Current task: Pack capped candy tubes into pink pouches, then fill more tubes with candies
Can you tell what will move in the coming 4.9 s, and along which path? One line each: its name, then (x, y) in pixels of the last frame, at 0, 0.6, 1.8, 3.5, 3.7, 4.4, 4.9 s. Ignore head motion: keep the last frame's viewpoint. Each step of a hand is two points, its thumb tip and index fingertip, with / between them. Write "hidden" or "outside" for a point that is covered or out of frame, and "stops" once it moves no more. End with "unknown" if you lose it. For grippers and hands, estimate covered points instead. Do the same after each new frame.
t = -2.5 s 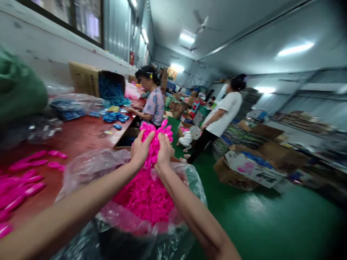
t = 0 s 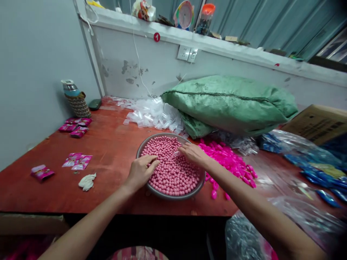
clear plastic candy tube: (177, 152) (171, 158) (170, 152) (181, 162) (173, 161) (173, 161) (173, 167)
pink flip cap: hidden hidden hidden hidden hidden (182, 159) (179, 167)
left hand: (158, 161)/(160, 158) (157, 161)/(160, 157) (169, 153)/(171, 149) (175, 162)/(177, 159) (172, 162)/(177, 160) (171, 163)/(175, 160) (173, 167)/(180, 163)
right hand: (181, 153)/(179, 154) (173, 161)/(172, 161) (175, 156)/(175, 152) unknown

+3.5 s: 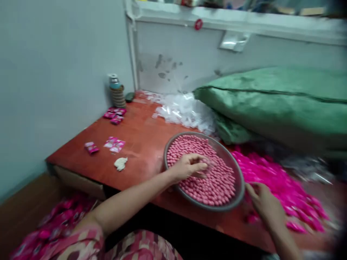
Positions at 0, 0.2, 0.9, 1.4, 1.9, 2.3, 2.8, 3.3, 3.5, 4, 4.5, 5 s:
clear plastic candy tube: (208, 164) (202, 162) (198, 161) (195, 168) (188, 156) (196, 166) (191, 164) (146, 136) (148, 141) stops
pink flip cap: hidden hidden (207, 161) (202, 169) (198, 155) (204, 167) (195, 162) (150, 135) (154, 140) stops
clear plastic candy tube: hidden hidden hidden hidden hidden hidden hidden hidden (204, 134) (203, 147) (190, 152) (195, 153)
left hand: (201, 163)/(203, 160) (199, 163)/(203, 161) (197, 163)/(201, 161) (199, 168)/(207, 165) (193, 156)/(197, 151) (198, 165)/(205, 161) (193, 160)/(200, 155) (149, 133)/(148, 130) (154, 132)/(152, 129) (186, 142)/(186, 137) (186, 146)/(186, 139) (193, 157)/(197, 154)

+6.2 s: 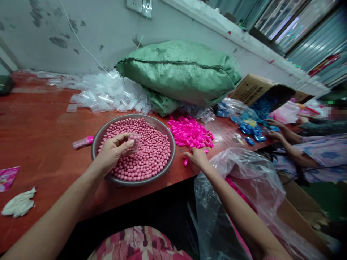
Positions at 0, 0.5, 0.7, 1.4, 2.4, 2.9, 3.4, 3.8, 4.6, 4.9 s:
clear plastic candy tube: (133, 142) (143, 145) (142, 144) (140, 146) (141, 149) (140, 149) (87, 132) (97, 131) stops
pink flip cap: (186, 160) (172, 145) (146, 142) (139, 143) (141, 144) (139, 142) (93, 124) hidden hidden hidden
clear plastic candy tube: hidden hidden hidden hidden hidden hidden hidden (143, 109) (131, 140) (127, 140)
left hand: (135, 141)/(138, 136) (140, 147)/(145, 144) (137, 146)/(142, 142) (135, 148)/(141, 141) (135, 147)/(141, 141) (133, 145)/(140, 139) (87, 125)/(87, 123) (94, 125)/(93, 120) (114, 134)/(115, 125) (127, 140)/(132, 140)
right hand: (186, 153)/(190, 155) (171, 144)/(169, 137) (148, 144)/(146, 136) (142, 147)/(137, 140) (144, 143)/(135, 146) (140, 142)/(132, 143) (152, 112)/(149, 109) (146, 108)/(143, 106) (131, 147)/(131, 142) (131, 146)/(132, 139)

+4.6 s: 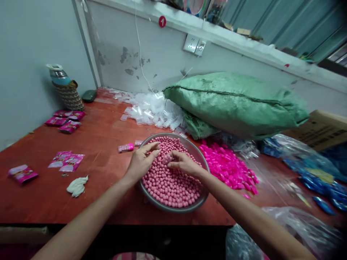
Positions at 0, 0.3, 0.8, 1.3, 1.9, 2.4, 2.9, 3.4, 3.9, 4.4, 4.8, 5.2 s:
clear plastic candy tube: (168, 158) (168, 158) (172, 162) (161, 156) (165, 163) (171, 164) (171, 168) (170, 164) (168, 169) (164, 157) (171, 170) (168, 169)
pink flip cap: hidden hidden hidden hidden (227, 188) (219, 179) (178, 166) (177, 164) (174, 170) (174, 156) (177, 168) (173, 165)
left hand: (159, 151)/(159, 142) (169, 160)/(172, 160) (172, 168)/(178, 160) (171, 161)/(170, 154) (174, 161)/(175, 156) (175, 168)/(176, 161) (172, 172)/(178, 168) (170, 167)/(175, 164) (167, 171)/(171, 175) (164, 158)/(170, 152) (170, 169)/(175, 163) (168, 166)/(174, 160)
right hand: (168, 165)/(167, 161) (170, 166)/(172, 159) (177, 169)/(172, 165) (184, 173)/(184, 163) (229, 191)/(227, 185) (217, 178)/(220, 173) (175, 177)/(179, 166) (174, 173)/(173, 155) (173, 177)/(167, 162) (185, 171)/(182, 152) (177, 162)/(168, 165) (169, 158)/(162, 161)

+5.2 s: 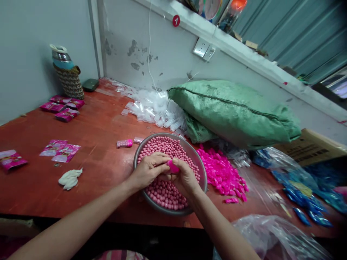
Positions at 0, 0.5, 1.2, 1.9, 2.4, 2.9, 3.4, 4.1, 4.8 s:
clear plastic candy tube: (168, 170) (132, 135) (135, 149) stops
pink flip cap: (173, 167) (138, 134) (130, 151) stops
clear plastic candy tube: hidden (182, 136) (187, 140) (169, 163) (169, 159) (173, 162) (169, 159) (170, 162) (167, 171)
pink flip cap: hidden hidden hidden hidden hidden hidden hidden (231, 175) (172, 167)
left hand: (170, 167)/(177, 163) (138, 131)/(137, 127) (176, 152)/(175, 145) (160, 152)/(161, 147) (168, 163)/(170, 159) (172, 164)/(173, 160) (173, 158)/(171, 154) (174, 161)/(174, 157) (171, 173)/(174, 174)
right hand: (173, 160)/(165, 162) (187, 134)/(186, 135) (191, 139)/(191, 135) (172, 165)/(169, 169) (170, 167)/(170, 164) (177, 167)/(175, 165) (221, 180)/(219, 180) (228, 175)/(227, 169) (177, 177)/(172, 172)

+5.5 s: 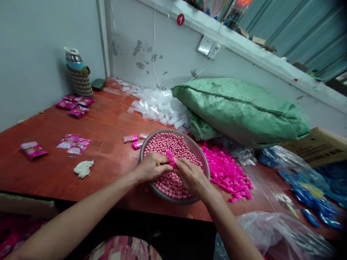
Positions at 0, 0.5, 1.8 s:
clear plastic candy tube: (169, 165) (168, 164) (168, 152)
pink flip cap: (171, 160) (170, 158) (173, 147)
left hand: (173, 167)/(169, 173) (171, 167)/(172, 167) (171, 151)/(174, 151)
right hand: (178, 171)/(172, 162) (176, 170)/(170, 160) (169, 163)/(176, 140)

